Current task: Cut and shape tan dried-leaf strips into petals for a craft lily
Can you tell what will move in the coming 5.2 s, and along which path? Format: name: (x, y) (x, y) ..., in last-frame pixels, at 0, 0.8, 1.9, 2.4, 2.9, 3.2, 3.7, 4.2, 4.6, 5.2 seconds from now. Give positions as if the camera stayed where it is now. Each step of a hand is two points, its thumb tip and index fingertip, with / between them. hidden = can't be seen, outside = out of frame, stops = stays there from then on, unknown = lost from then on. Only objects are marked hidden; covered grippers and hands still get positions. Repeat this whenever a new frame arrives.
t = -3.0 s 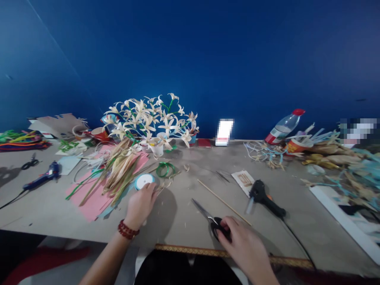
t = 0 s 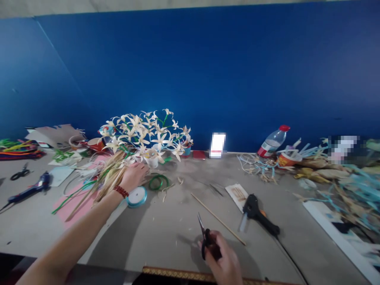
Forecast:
black-handled scissors: (204, 236) (200, 219) (205, 213) (244, 215) (238, 220) (231, 223) (217, 241) (213, 234) (204, 234) (199, 236)
long tan dried-leaf strip: hidden (178, 228) (173, 218) (204, 214) (201, 221) (196, 223) (189, 216) (195, 212) (193, 212) (204, 214)
left hand: (147, 171)/(147, 173) (171, 221)/(181, 204) (180, 245)/(184, 227) (160, 237)/(166, 234) (132, 211)/(136, 207) (149, 219)/(151, 215) (197, 230)/(196, 238) (197, 232)/(195, 237) (190, 229)/(193, 232) (194, 241)/(194, 250)
right hand: (204, 245)/(207, 235) (186, 229)/(192, 221) (194, 215)/(200, 215) (226, 216)/(228, 216) (221, 221)/(224, 221) (212, 224)/(219, 222) (206, 238)/(210, 233) (202, 239)/(206, 232) (201, 239)/(202, 227) (204, 245)/(203, 236)

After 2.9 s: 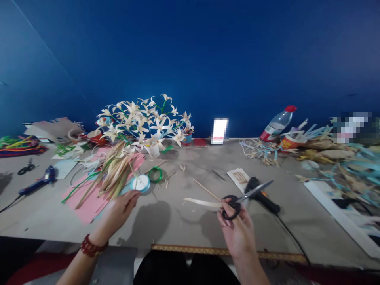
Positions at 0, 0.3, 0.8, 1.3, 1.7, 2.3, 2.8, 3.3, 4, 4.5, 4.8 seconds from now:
black-handled scissors: (240, 201) (233, 204) (220, 220) (216, 215) (207, 215) (202, 217) (215, 221) (213, 209) (209, 226) (203, 220) (200, 223)
long tan dried-leaf strip: (204, 203) (199, 206) (192, 200) (198, 196) (195, 195) (206, 197) (205, 201) (203, 204) (202, 209) (196, 204) (195, 210)
left hand: (136, 198)/(141, 194) (154, 203)/(155, 200) (200, 212)/(199, 218) (200, 213)/(198, 217) (193, 211)/(196, 214) (198, 221)/(197, 229) (190, 215)/(193, 221) unknown
right hand: (224, 203)/(227, 202) (215, 206)/(221, 203) (209, 218)/(212, 214) (205, 219)/(209, 213) (204, 220)/(205, 209) (207, 224)/(206, 217) (204, 233)/(209, 221) (204, 217)/(209, 210) (203, 232)/(208, 228) (195, 227)/(201, 221) (193, 235)/(202, 227)

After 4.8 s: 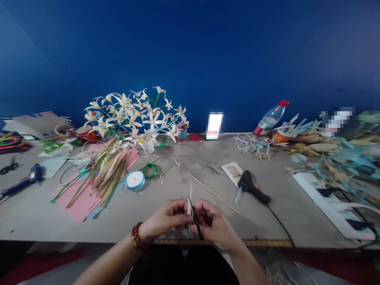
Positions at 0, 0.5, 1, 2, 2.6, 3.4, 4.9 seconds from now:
black-handled scissors: (195, 216) (198, 220) (200, 217) (209, 218) (206, 223) (205, 224) (204, 200)
long tan dried-leaf strip: (189, 203) (177, 189) (181, 187) (184, 183) (194, 186) (192, 185) (189, 207)
left hand: (193, 217)/(192, 218) (180, 189)/(180, 192) (187, 191)/(187, 194) (191, 190)/(192, 195) (199, 206)/(195, 215) (198, 205)/(193, 214) (187, 207)/(185, 210)
right hand: (188, 228)/(197, 219) (206, 237)/(196, 229) (203, 236)/(199, 227) (207, 227)/(210, 228) (208, 236)/(209, 231) (203, 234)/(209, 234) (190, 210)/(199, 202)

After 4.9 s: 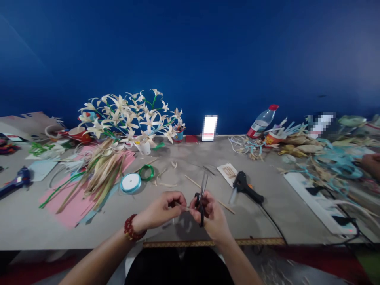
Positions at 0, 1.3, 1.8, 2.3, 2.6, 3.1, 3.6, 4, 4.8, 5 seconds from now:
black-handled scissors: (201, 201) (194, 220) (195, 220) (197, 223) (197, 224) (196, 224) (197, 224) (203, 214) (203, 201) (208, 202)
long tan dried-leaf strip: (186, 208) (178, 195) (178, 195) (181, 198) (182, 202) (182, 203) (183, 203) (183, 211) (189, 213) (189, 210)
left hand: (184, 208)/(182, 211) (182, 197)/(183, 205) (183, 197)/(182, 205) (183, 201)/(186, 213) (185, 205)/(185, 219) (184, 205)/(184, 218) (185, 205)/(185, 219) (185, 211)/(183, 223) (181, 222)/(184, 225) (184, 208)/(182, 211)
right hand: (187, 211)/(196, 203) (194, 231)/(198, 229) (193, 233)/(200, 230) (195, 237)/(201, 229) (193, 237)/(202, 232) (191, 237)/(202, 234) (193, 235)/(202, 233) (195, 221)/(202, 219) (188, 215)/(196, 202) (194, 213)/(199, 203)

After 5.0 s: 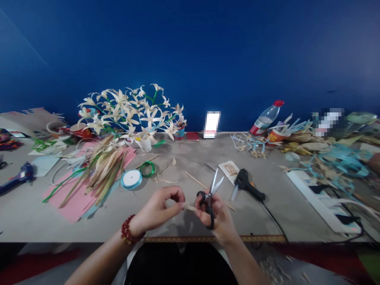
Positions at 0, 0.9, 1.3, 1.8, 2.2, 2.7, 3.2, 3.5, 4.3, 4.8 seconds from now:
black-handled scissors: (209, 199) (196, 218) (194, 218) (195, 218) (196, 220) (200, 220) (198, 221) (198, 221) (203, 217) (200, 215)
long tan dried-leaf strip: (189, 207) (182, 196) (181, 196) (181, 196) (182, 197) (182, 197) (185, 201) (185, 201) (183, 205) (180, 198)
left hand: (185, 205)/(183, 208) (186, 200)/(185, 206) (186, 198)/(184, 204) (186, 197)/(185, 204) (186, 198)/(185, 204) (186, 198)/(186, 208) (187, 206)/(186, 214) (187, 205)/(187, 213) (186, 207)/(183, 216) (184, 198)/(182, 208)
right hand: (194, 210)/(200, 200) (198, 239)/(200, 230) (193, 240)/(199, 231) (194, 234)/(200, 230) (194, 236)/(202, 232) (196, 231)/(206, 230) (195, 236)/(207, 229) (194, 238)/(207, 230) (196, 226)/(212, 225) (194, 225)/(209, 226)

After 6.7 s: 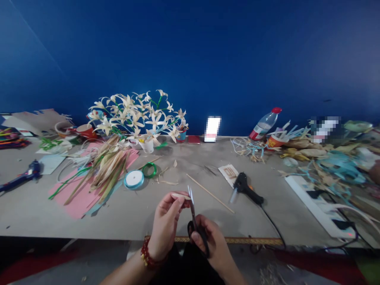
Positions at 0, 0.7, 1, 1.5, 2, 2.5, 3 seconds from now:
black-handled scissors: (194, 221) (197, 204) stops
long tan dried-leaf strip: (181, 196) (182, 183) (189, 183) (188, 182) (190, 186) (191, 185) (194, 183)
left hand: (182, 198)/(184, 202) (186, 185)/(184, 191) (191, 182)/(192, 191) (187, 178)/(190, 183) (189, 185)/(192, 187) (187, 184)/(192, 185) (184, 183)/(188, 182)
right hand: (192, 231)/(195, 235) (201, 213)/(205, 208) (204, 205)/(199, 198) (197, 183)/(196, 186) (194, 185)/(194, 189) (196, 185)/(197, 190) (202, 185)/(202, 190)

